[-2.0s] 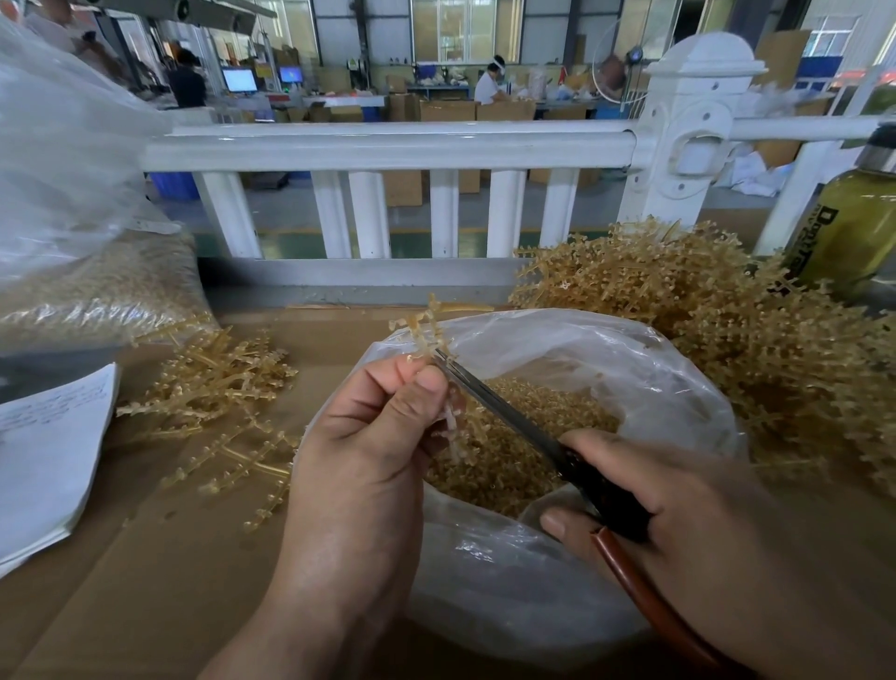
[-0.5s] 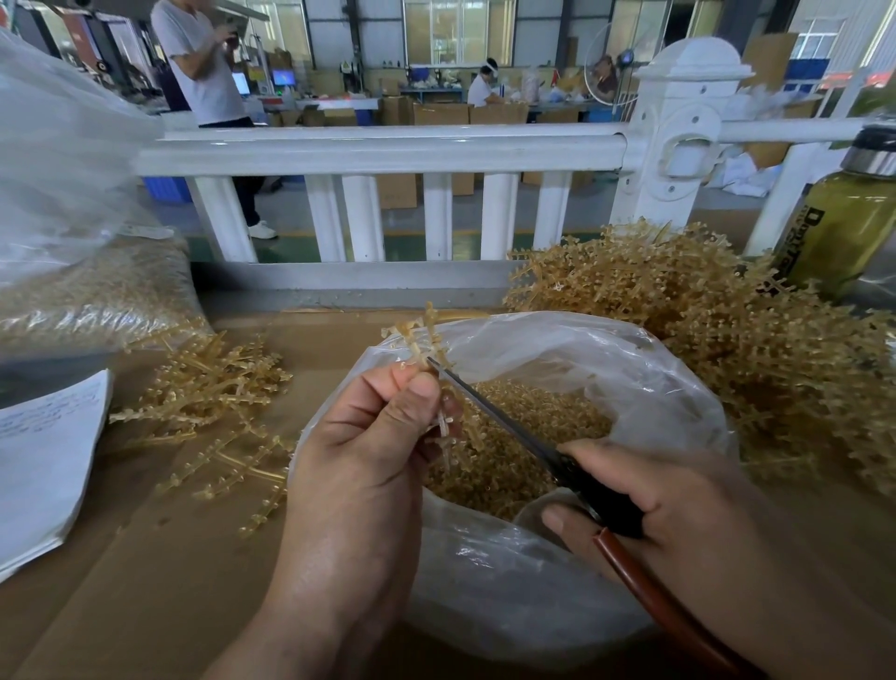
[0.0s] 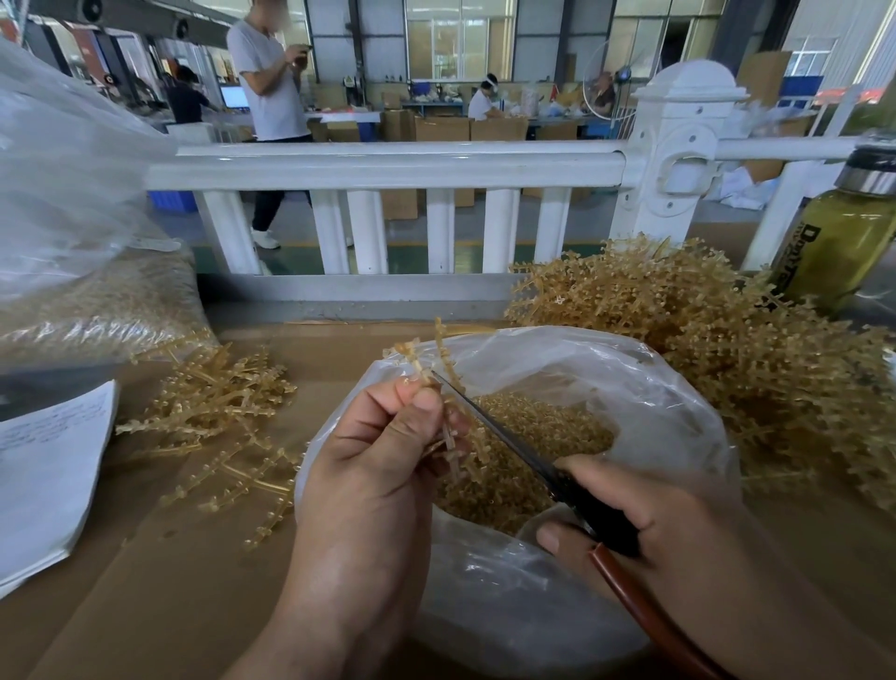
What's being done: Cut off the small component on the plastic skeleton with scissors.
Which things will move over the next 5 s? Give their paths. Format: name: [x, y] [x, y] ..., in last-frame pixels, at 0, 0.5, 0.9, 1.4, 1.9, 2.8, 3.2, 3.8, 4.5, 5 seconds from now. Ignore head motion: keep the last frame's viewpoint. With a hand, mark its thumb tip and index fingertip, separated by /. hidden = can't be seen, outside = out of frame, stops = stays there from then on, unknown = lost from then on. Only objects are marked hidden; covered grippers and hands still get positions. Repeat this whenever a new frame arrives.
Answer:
amber plastic skeleton: [447, 395] [458, 397] [451, 399] [455, 421] [454, 426] [448, 425] [451, 424] [452, 429] [462, 435] [468, 435]
left hand: [437, 399]/[445, 412] [448, 399]/[450, 404] [452, 401]/[445, 407] [423, 380]/[442, 412] [431, 376]/[441, 412] [418, 386]/[441, 414] [431, 384]/[432, 401] [408, 387]/[426, 403] [425, 393]/[441, 421] [428, 391]/[452, 416]
right hand: [547, 541]/[548, 492] [546, 535]/[552, 488] [533, 535]/[550, 492] [545, 527]/[557, 497] [540, 540]/[538, 481] [533, 532]/[549, 507] [531, 539]/[537, 498] [520, 545]/[523, 461] [526, 546]/[524, 451] [525, 547]/[520, 467]

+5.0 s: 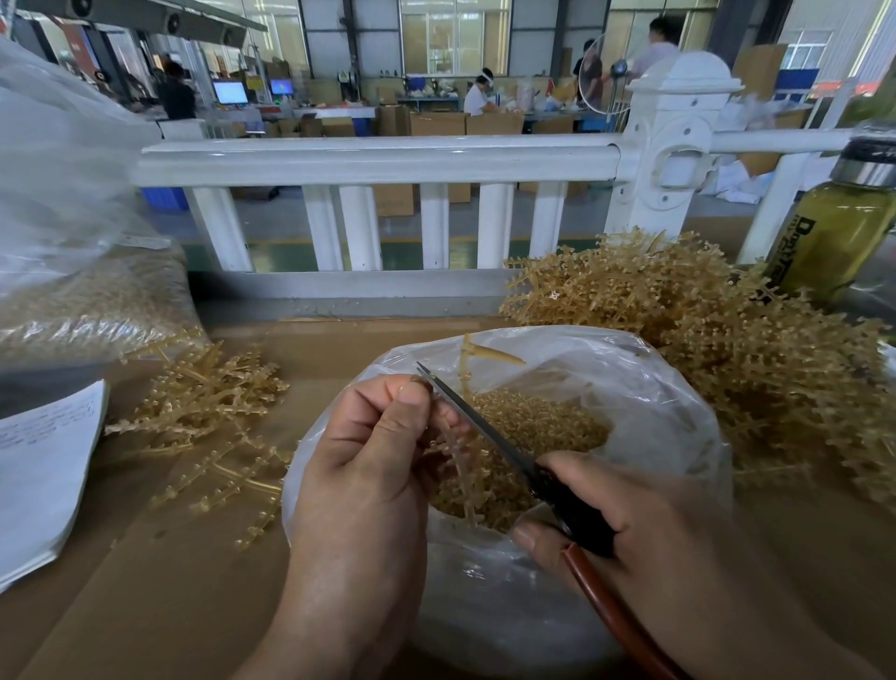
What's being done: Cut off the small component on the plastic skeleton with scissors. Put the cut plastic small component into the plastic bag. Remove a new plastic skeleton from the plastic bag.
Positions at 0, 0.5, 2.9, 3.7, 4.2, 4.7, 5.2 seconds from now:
red-handled scissors: [560, 499] [563, 500] hidden [720, 415] [651, 441] [638, 452] [676, 432]
amber plastic skeleton: hidden hidden hidden [579, 483] [525, 466] [516, 464] [562, 458]
right hand: [520, 548]/[515, 466] [524, 539]/[534, 481] unknown

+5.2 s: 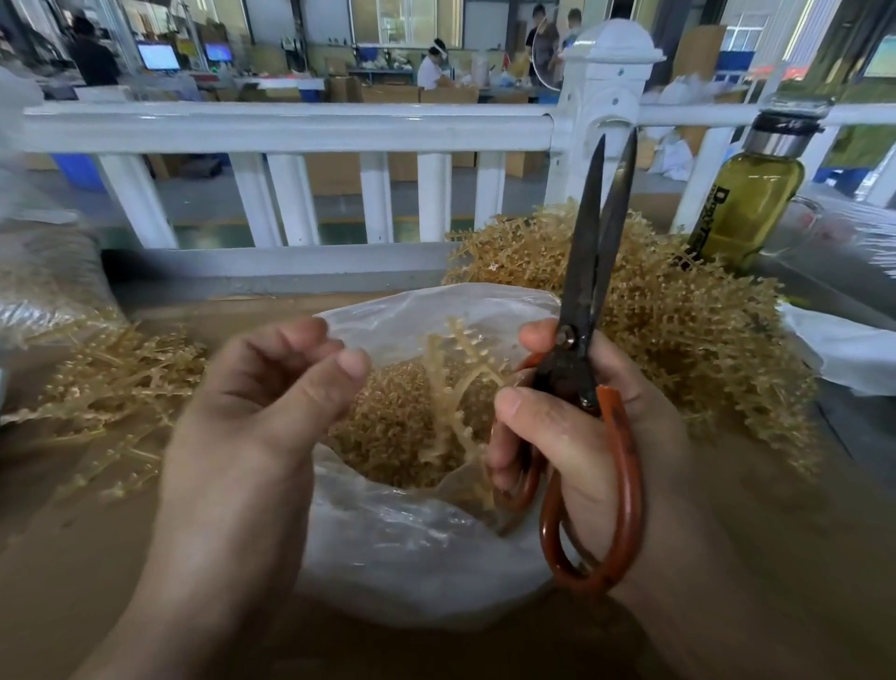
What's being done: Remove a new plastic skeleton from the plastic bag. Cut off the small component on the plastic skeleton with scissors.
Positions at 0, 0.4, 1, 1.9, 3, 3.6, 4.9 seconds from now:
red-handled scissors: [567, 376] [565, 377] [542, 392] [508, 420] [502, 445] stops
amber plastic skeleton: [465, 407] [474, 390] [444, 427] [353, 394] [340, 381] [335, 377] [333, 382]
left hand: [374, 368]/[338, 336] [484, 424]/[458, 386] [465, 467]/[445, 407] [358, 374]/[348, 371] [337, 356]/[354, 358] [336, 360]/[350, 350] [330, 363]/[350, 358]
right hand: [496, 405]/[514, 345] [486, 405]/[508, 339] [473, 429]/[485, 352] [465, 457]/[457, 384] [452, 498]/[455, 425] [451, 490]/[468, 431] [460, 484]/[477, 448]

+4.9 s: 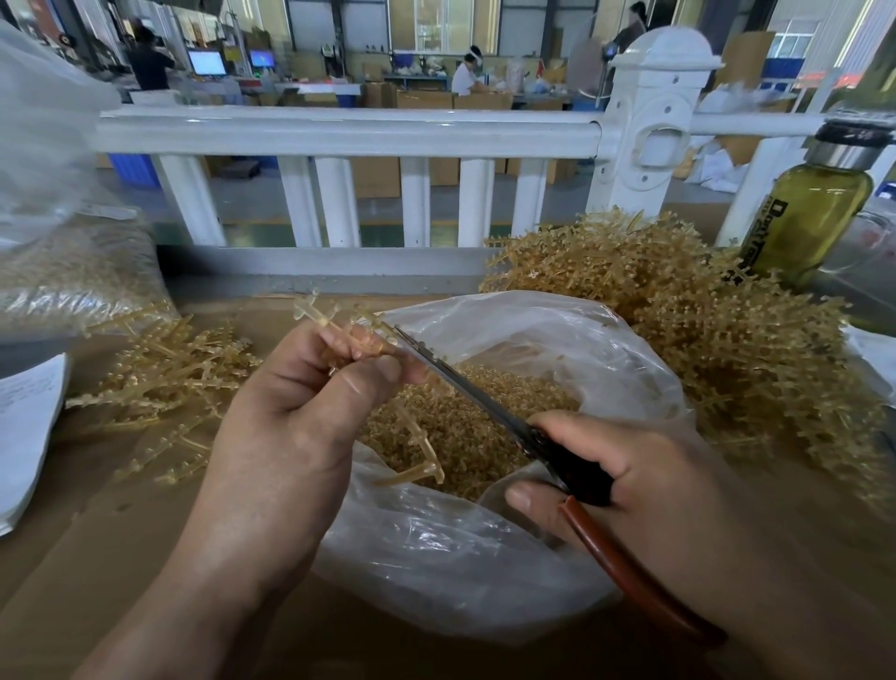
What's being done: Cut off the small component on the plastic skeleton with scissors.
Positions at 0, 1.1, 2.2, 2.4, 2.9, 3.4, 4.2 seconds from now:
left hand: [391, 367]/[409, 362] [392, 369]/[394, 373] [391, 365]/[409, 380] [392, 369]/[407, 376] [401, 370]/[404, 388] [400, 372]/[415, 386] [407, 363]/[411, 382]
right hand: [516, 496]/[528, 459] [507, 493]/[544, 480] [520, 503]/[539, 461] [524, 501]/[548, 459] [526, 511]/[530, 432] [527, 502]/[534, 440] [527, 500]/[542, 431]

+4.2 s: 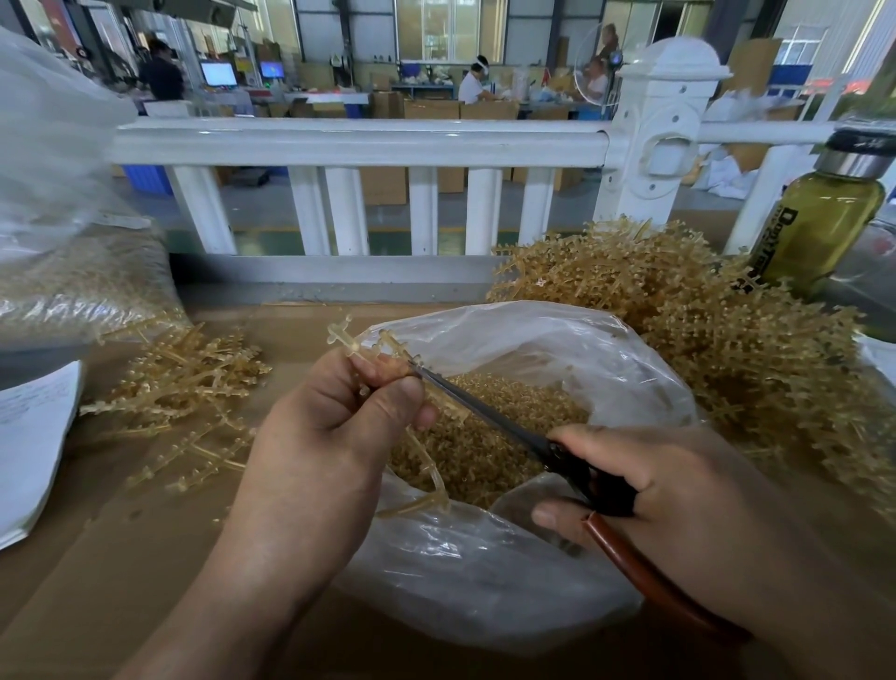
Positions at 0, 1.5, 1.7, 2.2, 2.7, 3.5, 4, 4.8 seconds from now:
amber plastic skeleton: [412, 407] [427, 404] [423, 401] [419, 394] [422, 397] [435, 404] [432, 406] [437, 416]
left hand: [417, 375]/[421, 394] [430, 382]/[412, 383] [414, 369]/[419, 377] [411, 370]/[413, 370] [419, 369]/[413, 368] [432, 375]/[419, 370] [429, 372]/[415, 369] [421, 370]/[437, 378]
right hand: [538, 515]/[552, 444] [538, 511]/[532, 458] [538, 527]/[522, 455] [538, 528]/[532, 463] [542, 527]/[535, 456] [539, 514]/[541, 468] [535, 506]/[555, 473] [531, 509]/[543, 467]

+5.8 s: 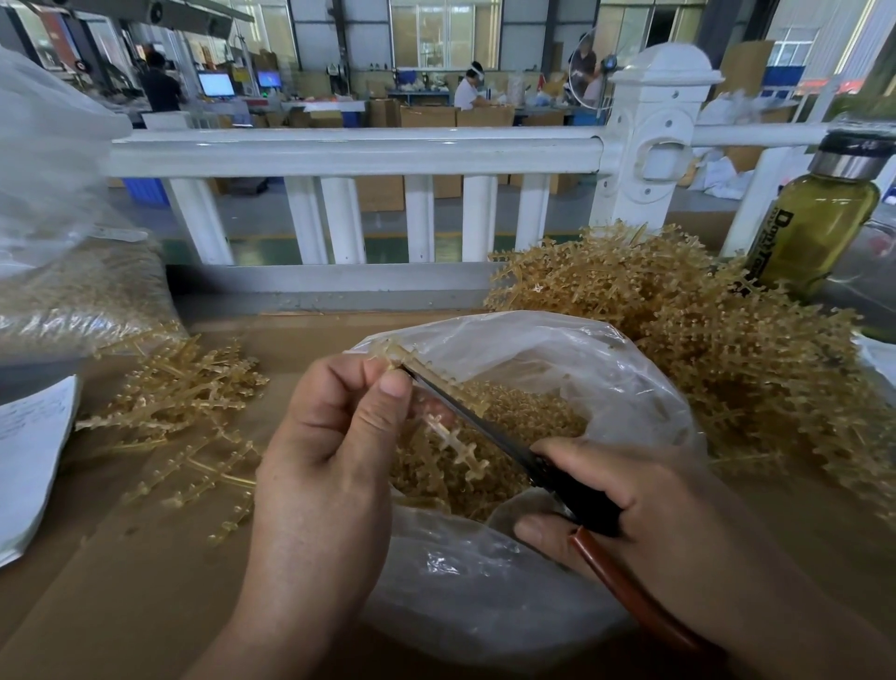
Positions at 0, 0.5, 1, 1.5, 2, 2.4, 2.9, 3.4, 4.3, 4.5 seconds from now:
amber plastic skeleton: [427, 426] [430, 426] [429, 425] [429, 429] [430, 432] [432, 434] [430, 435] [434, 437] [444, 443] [446, 445]
left hand: [393, 372]/[407, 393] [401, 375]/[412, 395] [398, 372]/[414, 386] [405, 368]/[413, 386] [408, 377]/[419, 392] [402, 376]/[426, 394] [396, 374]/[414, 398] [402, 379]/[422, 402] [422, 390]/[436, 399] [419, 389]/[439, 412]
right hand: [530, 533]/[537, 479] [523, 536]/[528, 480] [526, 544]/[513, 472] [523, 543]/[512, 474] [525, 532]/[528, 479] [516, 523]/[533, 487] [505, 519]/[536, 494] [510, 524]/[525, 480] [509, 527]/[520, 476] [509, 527]/[513, 470]

